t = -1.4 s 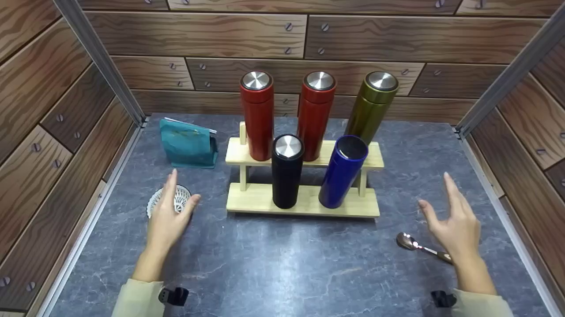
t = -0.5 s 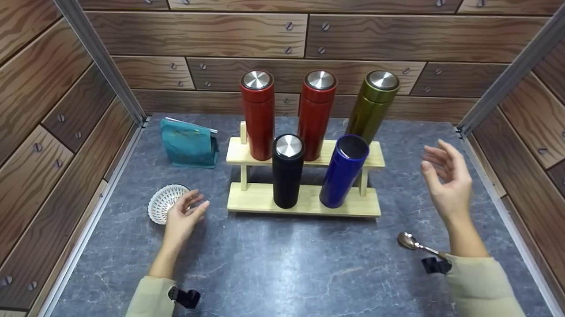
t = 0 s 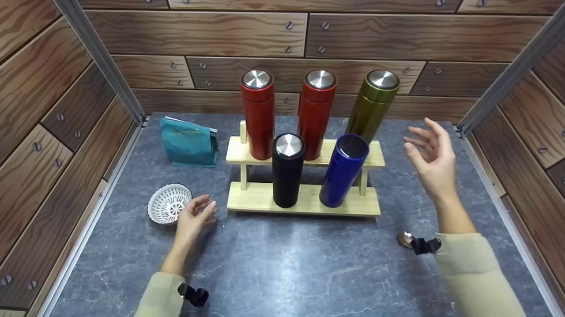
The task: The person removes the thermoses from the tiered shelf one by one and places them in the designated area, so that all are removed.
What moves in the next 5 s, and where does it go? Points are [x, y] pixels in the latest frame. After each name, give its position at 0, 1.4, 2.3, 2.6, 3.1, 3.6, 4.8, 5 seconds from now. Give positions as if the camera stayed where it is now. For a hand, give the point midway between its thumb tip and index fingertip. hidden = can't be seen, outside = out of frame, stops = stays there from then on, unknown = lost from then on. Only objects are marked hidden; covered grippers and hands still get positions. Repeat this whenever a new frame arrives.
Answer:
olive green thermos: [372, 108] [371, 109] [377, 108] [396, 110] [438, 114] [433, 131] [413, 155] [411, 156]
left hand: [222, 203] [240, 206] stops
right hand: [419, 138] [385, 103] [389, 99] [413, 96] [458, 99] [450, 118] [431, 141] [429, 143]

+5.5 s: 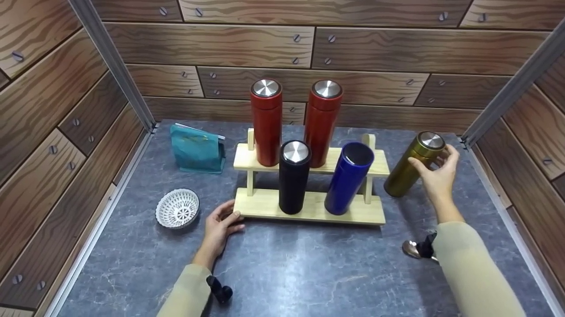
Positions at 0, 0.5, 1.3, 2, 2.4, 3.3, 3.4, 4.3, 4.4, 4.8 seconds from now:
right hand: [429, 156] [443, 160] [464, 153] [440, 135] [411, 124] [364, 106] [358, 105] [334, 103] [334, 104] [341, 103]

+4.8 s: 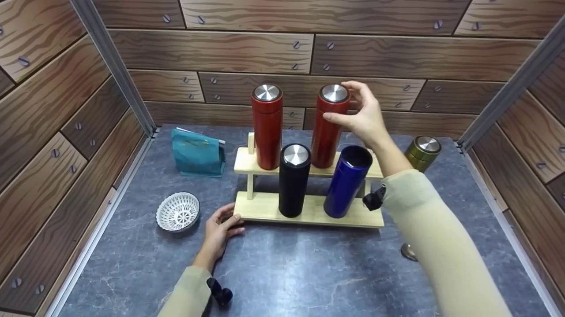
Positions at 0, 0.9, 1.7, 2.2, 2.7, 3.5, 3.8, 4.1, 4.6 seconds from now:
red thermos with steel lid: [328, 126] [362, 127] [386, 137] [407, 143] [428, 155] [448, 174] [452, 175] [452, 175] [446, 172]
right hand: [340, 107] [376, 109] [403, 117] [429, 124] [453, 136] [472, 155] [479, 157] [476, 157] [468, 155]

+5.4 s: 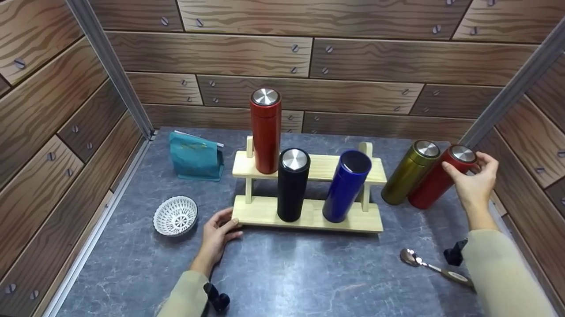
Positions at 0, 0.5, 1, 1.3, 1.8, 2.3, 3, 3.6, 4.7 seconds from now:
right hand: [462, 162] [463, 162] [471, 169] [477, 171] [475, 168] [462, 161] [427, 158] [388, 145] [314, 115]

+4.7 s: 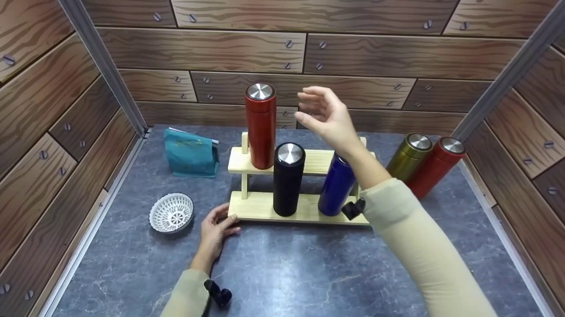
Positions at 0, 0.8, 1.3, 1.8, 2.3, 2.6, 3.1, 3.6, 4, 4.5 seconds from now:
red thermos with steel lid: [261, 126] [261, 126] [262, 127] [268, 127] [288, 121] [300, 122] [321, 126] [342, 125] [364, 128] [385, 141]
right hand: [309, 109] [277, 106] [269, 106] [278, 106] [296, 102] [309, 101] [332, 102] [356, 106] [379, 108] [404, 120]

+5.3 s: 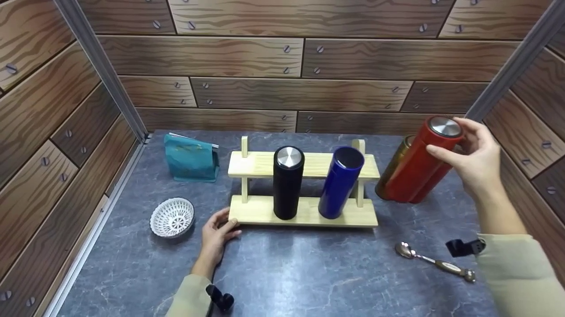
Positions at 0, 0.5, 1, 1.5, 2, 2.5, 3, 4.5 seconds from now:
red thermos with steel lid: [422, 160] [447, 172] [465, 179] [471, 181] [465, 180] [462, 180] stops
right hand: [444, 140] [471, 152] [488, 160] [495, 164] [488, 165] [484, 164] [483, 162] [483, 180]

